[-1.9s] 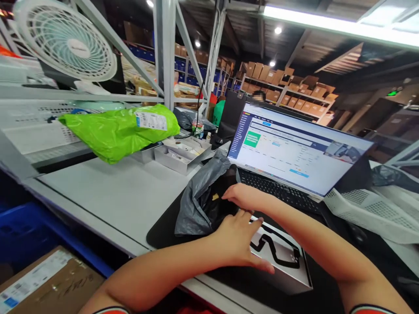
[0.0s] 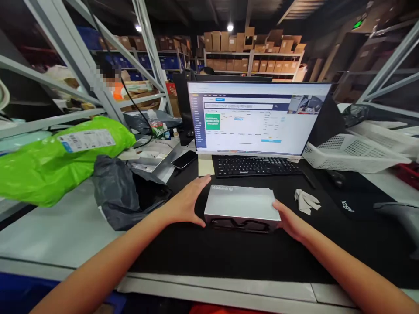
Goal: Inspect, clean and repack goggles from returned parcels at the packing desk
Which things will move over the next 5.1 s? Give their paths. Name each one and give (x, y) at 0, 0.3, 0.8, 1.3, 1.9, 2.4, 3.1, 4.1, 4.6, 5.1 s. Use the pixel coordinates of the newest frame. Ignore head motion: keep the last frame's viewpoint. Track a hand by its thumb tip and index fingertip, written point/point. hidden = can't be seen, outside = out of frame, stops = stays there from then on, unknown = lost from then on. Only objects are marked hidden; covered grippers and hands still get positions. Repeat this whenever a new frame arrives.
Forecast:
silver box sleeve with goggles print: (241, 208) (238, 205) (231, 191) (235, 199) (234, 199) (223, 193) (216, 192) (174, 192) (169, 186) (176, 183)
silver inner box tray: hidden hidden hidden hidden (274, 198) (272, 195) (279, 195) (265, 198) (267, 200) (254, 246)
left hand: (203, 227)/(211, 178) (210, 229)/(211, 183) (212, 209)/(205, 179) (213, 217)/(210, 184) (209, 214)/(208, 182) (206, 209)/(204, 180) (194, 206)/(194, 174) (178, 183)/(167, 154) (159, 197)/(163, 163) (179, 181)/(159, 162)
right hand: (271, 201)/(259, 199) (267, 188)/(251, 201) (268, 188)/(262, 196) (261, 220)/(259, 185) (271, 216)/(268, 183) (285, 211)/(278, 179) (298, 209)/(288, 179) (278, 210)/(279, 178) (282, 214)/(288, 179) (282, 288)/(282, 300)

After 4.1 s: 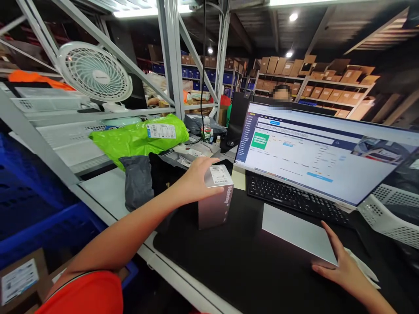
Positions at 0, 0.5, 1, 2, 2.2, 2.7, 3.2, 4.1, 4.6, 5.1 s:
silver box sleeve with goggles print: (216, 196) (212, 188) (218, 188) (212, 183) stops
silver inner box tray: (298, 237) (306, 242) (282, 288) (281, 308) (278, 301) (281, 296) (278, 294) (285, 273) (284, 212) (314, 211)
white instruction card: hidden hidden (311, 255) (296, 269) (308, 254) (254, 287) (254, 287) (255, 265) hidden hidden
black goggles case: hidden hidden (302, 232) (302, 232) (302, 232) (302, 232) (302, 232) (302, 232) (344, 222) (304, 258)
small clear lens insert frame: hidden hidden hidden (316, 276) (316, 276) (316, 276) (330, 271) hidden hidden (331, 235)
left hand: (224, 190)/(220, 161) (205, 196)/(213, 167) (223, 188)/(211, 165) (225, 289)/(224, 307) (224, 289)/(222, 303) (229, 291)/(220, 293) (226, 287)/(219, 296) (239, 276)/(239, 280) (264, 219)/(264, 216) (302, 244)/(304, 226)
right hand: (313, 260)/(322, 222) (324, 270)/(341, 230) outside (306, 281)/(296, 247) (319, 259)/(314, 250) (329, 268)/(327, 263) (348, 275)/(343, 271) (316, 255)/(308, 220) (340, 263)/(334, 215) (327, 298)/(284, 259)

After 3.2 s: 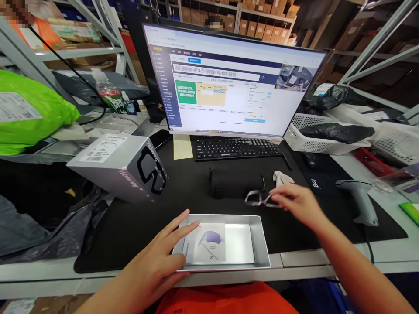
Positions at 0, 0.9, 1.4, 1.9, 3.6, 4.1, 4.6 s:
silver inner box tray: (223, 242) (223, 225) (222, 167) (230, 164) stops
white instruction card: (208, 242) (206, 226) hidden hidden hidden hidden hidden
black goggles case: (236, 182) (236, 182) (265, 157) (234, 205) (220, 190) (201, 172) (201, 173)
small clear lens insert frame: (262, 199) hidden hidden (266, 168) stops
left hand: (179, 261)/(172, 274) (189, 246)/(190, 249) (210, 180)/(209, 178) (231, 195)/(239, 174) (230, 183)/(221, 163) (182, 141)/(200, 147) (174, 142)/(200, 146)
right hand: (275, 193)/(273, 191) (257, 189)/(248, 164) (268, 190)/(264, 153) (259, 222)/(231, 206) (218, 256)/(199, 255) (210, 232)/(202, 230) (220, 246)/(218, 246)

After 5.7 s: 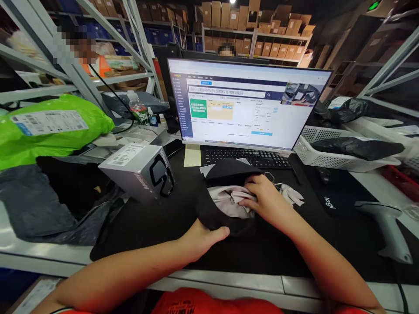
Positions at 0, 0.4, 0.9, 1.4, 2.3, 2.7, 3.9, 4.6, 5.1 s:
black goggles case: (226, 201) (225, 214) (218, 218) (223, 210) (220, 213) stops
light gray drawstring pouch: (230, 201) (228, 210) (276, 176) (250, 181) (212, 190) (214, 199) (223, 211) (223, 218) (241, 199)
clear sports goggles: hidden hidden hidden hidden hidden hidden hidden (236, 203) (262, 183)
left hand: (230, 225)/(229, 201) (224, 233)/(219, 208) (225, 236)/(236, 263) (222, 234)/(223, 217) (198, 202)/(198, 184) (203, 210)/(206, 195) (228, 239)/(212, 191) (220, 224)/(228, 195) (231, 210)/(209, 176)
right hand: (239, 203)/(239, 193) (244, 201)/(239, 198) (291, 172)/(287, 167) (267, 176)/(260, 167) (255, 188)/(251, 174) (238, 199)/(235, 185) (252, 212)/(246, 217) (250, 214)/(243, 198) (268, 195)/(266, 194)

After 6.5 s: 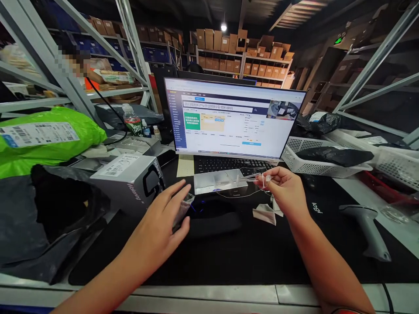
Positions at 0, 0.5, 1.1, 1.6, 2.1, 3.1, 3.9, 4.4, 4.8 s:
clear sports goggles: (241, 185) (234, 185) (228, 171) (222, 172) (251, 166) (225, 198) (230, 195) (227, 181) (224, 182)
small pale cleaning cloth: (264, 214) (264, 214) (264, 214) (264, 214) (264, 214) (264, 214) (264, 214) (261, 208) (257, 187)
left hand: (188, 217)/(193, 187) (219, 190)/(215, 182) (208, 176)/(206, 180) (197, 167)/(200, 175) (215, 187)/(205, 160) (216, 212)/(222, 192) (220, 205)/(218, 201) (218, 190)/(218, 184) (220, 193)/(217, 186)
right hand: (258, 176)/(263, 177) (252, 177)/(258, 179) (251, 175)/(247, 177) (253, 175)/(247, 183) (264, 187)/(263, 188) (252, 191)/(245, 190) (262, 190)/(258, 184) (261, 205)/(261, 204) (259, 172)/(264, 178)

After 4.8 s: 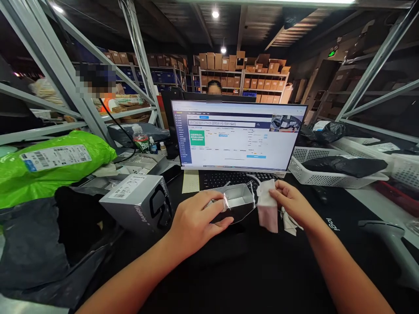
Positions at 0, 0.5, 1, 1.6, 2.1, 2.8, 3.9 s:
small pale cleaning cloth: (267, 206) (265, 199) (237, 211) (237, 210) (240, 209) (255, 217) (270, 223)
left hand: (229, 214)/(226, 207) (223, 208)/(221, 202) stops
right hand: (268, 189)/(274, 194) (269, 193)/(266, 191) (245, 213)/(236, 207) (242, 208)/(239, 206) (245, 207)/(242, 207) (259, 214)/(262, 215) unknown

